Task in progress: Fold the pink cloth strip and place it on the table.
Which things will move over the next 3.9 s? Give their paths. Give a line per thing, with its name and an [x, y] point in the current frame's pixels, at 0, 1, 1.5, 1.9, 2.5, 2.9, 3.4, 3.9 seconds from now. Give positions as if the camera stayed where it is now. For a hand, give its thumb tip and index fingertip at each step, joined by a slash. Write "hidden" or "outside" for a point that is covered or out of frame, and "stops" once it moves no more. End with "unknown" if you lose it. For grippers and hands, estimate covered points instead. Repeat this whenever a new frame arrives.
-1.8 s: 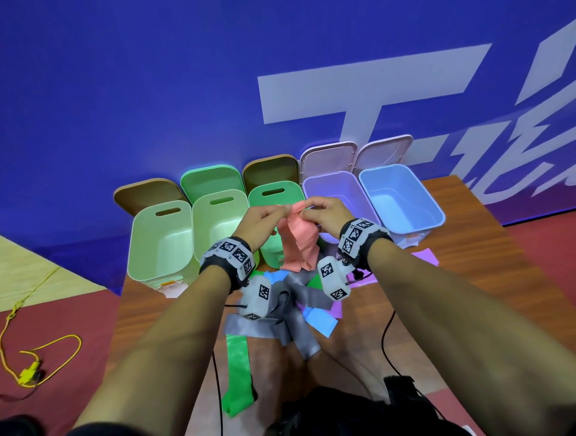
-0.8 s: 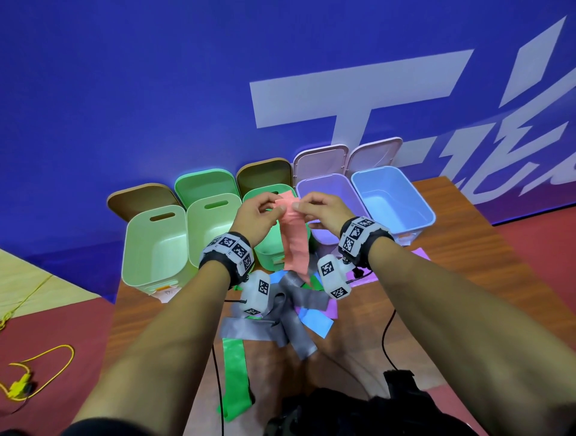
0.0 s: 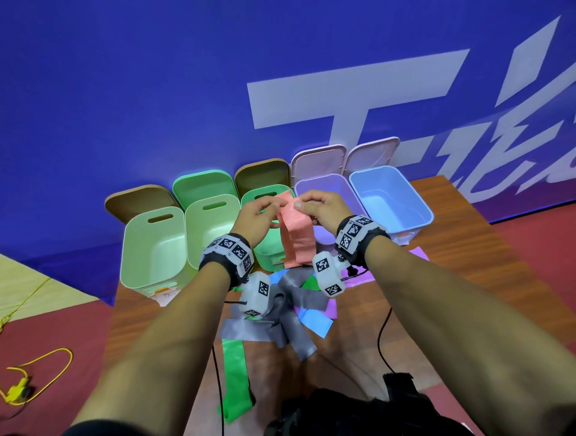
pink cloth strip: [297, 232] [294, 231] [295, 230] [295, 230] [295, 232] [290, 232] [287, 227] [290, 212]
left hand: [274, 204]/[286, 205] [271, 205]/[279, 199] [272, 203]/[279, 201] [275, 202]/[280, 200] [284, 201]/[285, 202] [279, 202]/[281, 201] [283, 200]/[285, 195] [290, 219]/[291, 208]
right hand: [295, 206]/[294, 205] [293, 203]/[286, 190] [291, 202]/[289, 188] [293, 204]/[291, 186] [290, 205]/[288, 189] [291, 201]/[292, 196] [287, 189]/[286, 187] [296, 172]/[297, 170]

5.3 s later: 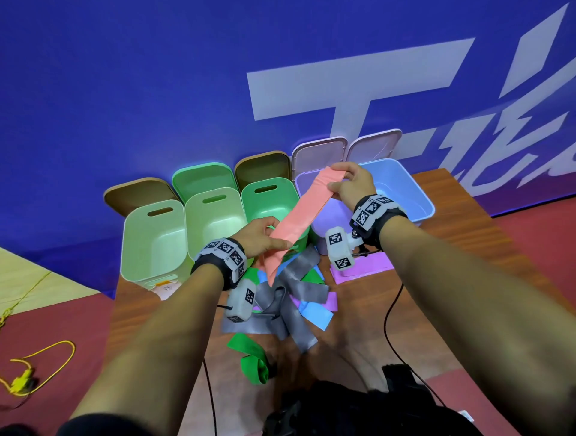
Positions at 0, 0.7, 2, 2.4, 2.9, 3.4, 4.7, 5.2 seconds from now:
pink cloth strip: [301, 214] [304, 214] [308, 215] [308, 218] [310, 219] [307, 220] [299, 226] [294, 225]
left hand: [289, 244]/[282, 234] [286, 246]/[270, 232] [278, 255]/[276, 245] [285, 258]/[272, 249] [274, 261]/[270, 246] [269, 261]/[264, 250] [259, 259]/[252, 247] [253, 257]/[240, 251]
right hand: [330, 189]/[330, 170] [339, 186]/[339, 168] [344, 187]/[344, 168] [344, 189]/[345, 172] [343, 189]/[344, 172] [344, 191]/[345, 174] [337, 197]/[339, 180] [338, 203]/[339, 186]

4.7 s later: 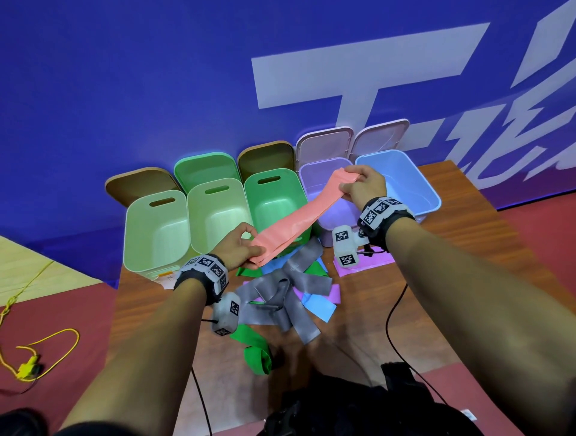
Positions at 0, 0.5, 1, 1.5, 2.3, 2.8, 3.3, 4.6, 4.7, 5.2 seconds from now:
pink cloth strip: [303, 218] [297, 218] [296, 229] [308, 235] [387, 246] [410, 236] [422, 241] [425, 252] stops
left hand: [263, 251]/[256, 239] [256, 249]/[243, 242] [248, 253]/[242, 243] [256, 261]/[250, 254] [306, 281]/[315, 278] [325, 274]/[333, 272] [340, 281]/[349, 280] [356, 284]/[352, 289] [350, 287]/[354, 287] [337, 288]/[347, 287]
right hand: [342, 189]/[345, 172] [344, 194]/[344, 178] [345, 209]/[346, 201] [353, 217]/[355, 211] [415, 244]/[420, 230] [434, 239]/[439, 227] [445, 252]/[442, 242] [442, 270]/[431, 263] [442, 268]/[431, 262] [420, 255]/[418, 259]

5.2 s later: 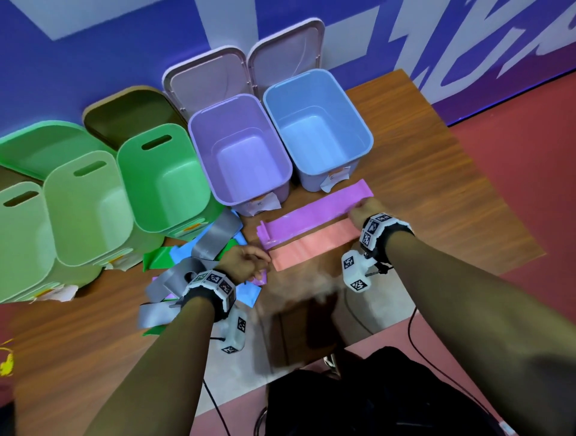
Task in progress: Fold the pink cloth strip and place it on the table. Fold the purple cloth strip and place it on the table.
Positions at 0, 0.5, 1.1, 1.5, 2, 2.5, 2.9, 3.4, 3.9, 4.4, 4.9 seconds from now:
purple cloth strip: [260, 279] [260, 279] [249, 265] [221, 259] [167, 263] [134, 259] [126, 263] [116, 242] [166, 237] [237, 228] [304, 208]
left hand: [258, 269]/[268, 267] [248, 276]/[258, 273] [238, 268]/[243, 263] [213, 257]/[212, 252] [161, 271]/[170, 259] [135, 259]/[126, 272] [132, 259]/[129, 273] [141, 287]/[158, 267] [157, 261]/[155, 260] [218, 244]/[200, 257] [253, 236]/[254, 233]
right hand: [354, 210]/[353, 214] [341, 221]/[341, 221] [277, 244]/[270, 248] [219, 253]/[217, 248] [160, 258]/[155, 255] [126, 246]/[119, 245] [116, 242]/[106, 239] [87, 211]/[75, 206] [183, 177]/[183, 172] [290, 174]/[287, 172] [362, 172]/[359, 170]

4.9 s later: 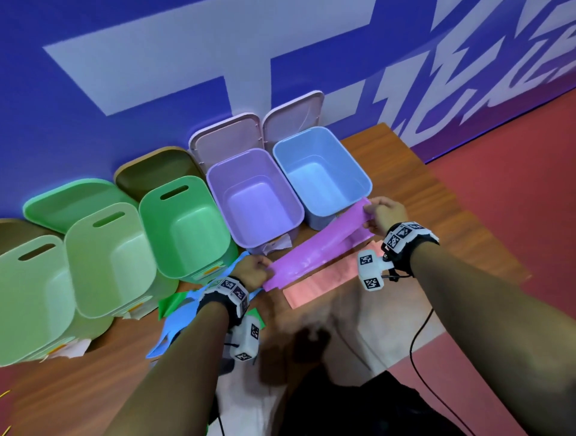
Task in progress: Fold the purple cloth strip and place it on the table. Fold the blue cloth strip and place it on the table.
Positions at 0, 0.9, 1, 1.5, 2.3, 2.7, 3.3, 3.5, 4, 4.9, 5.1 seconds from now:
purple cloth strip: [318, 246] [327, 246] [327, 245] [326, 246] [325, 247] [324, 247] [324, 249] [326, 247] [318, 258] stops
left hand: [270, 275]/[272, 272] [276, 276]/[278, 271] [277, 275]/[276, 269] [276, 272]/[273, 268] [279, 270]/[271, 274] [281, 276]/[274, 274] [279, 281]/[276, 273] [279, 279]/[279, 274] [256, 285]/[260, 285] [169, 333]/[170, 336] [167, 344]/[165, 342]
right hand: [367, 212]/[365, 211] [374, 231]/[369, 226] [373, 230]/[367, 227] [366, 229]/[365, 228] [364, 222]/[364, 222] [364, 227]/[355, 225] [358, 231]/[353, 228] [360, 227]/[353, 227] [325, 241]/[321, 248] [222, 296]/[223, 302] [214, 306]/[214, 312]

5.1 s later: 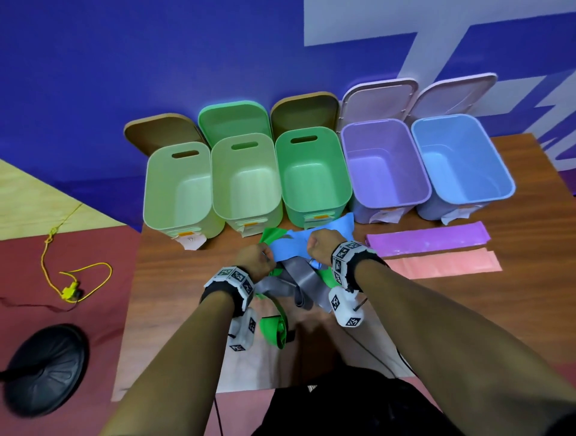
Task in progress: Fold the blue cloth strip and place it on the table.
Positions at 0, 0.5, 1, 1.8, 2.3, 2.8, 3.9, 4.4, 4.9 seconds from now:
blue cloth strip: [290, 248] [279, 251] [284, 245] [327, 244] [323, 230] [312, 252] [325, 261] [319, 272] [314, 268]
blue cloth strip: [333, 228] [333, 228] [333, 228] [333, 228] [333, 228] [333, 228] [333, 228] [322, 234] [313, 236]
left hand: [270, 264]/[269, 261] [263, 264]/[262, 253] [282, 243]/[277, 249] [291, 217]/[295, 222] [308, 243]/[302, 244] [319, 245]/[316, 239] [289, 242]/[292, 239] [294, 239]/[292, 239] [291, 234]/[288, 235]
right hand: [316, 248]/[313, 254] [294, 260]/[286, 242] [300, 242]/[298, 248] [316, 230]/[311, 225] [336, 209]/[332, 202] [322, 233]/[330, 239] [337, 259]/[345, 262] [332, 246]/[322, 238] [317, 240]/[314, 229]

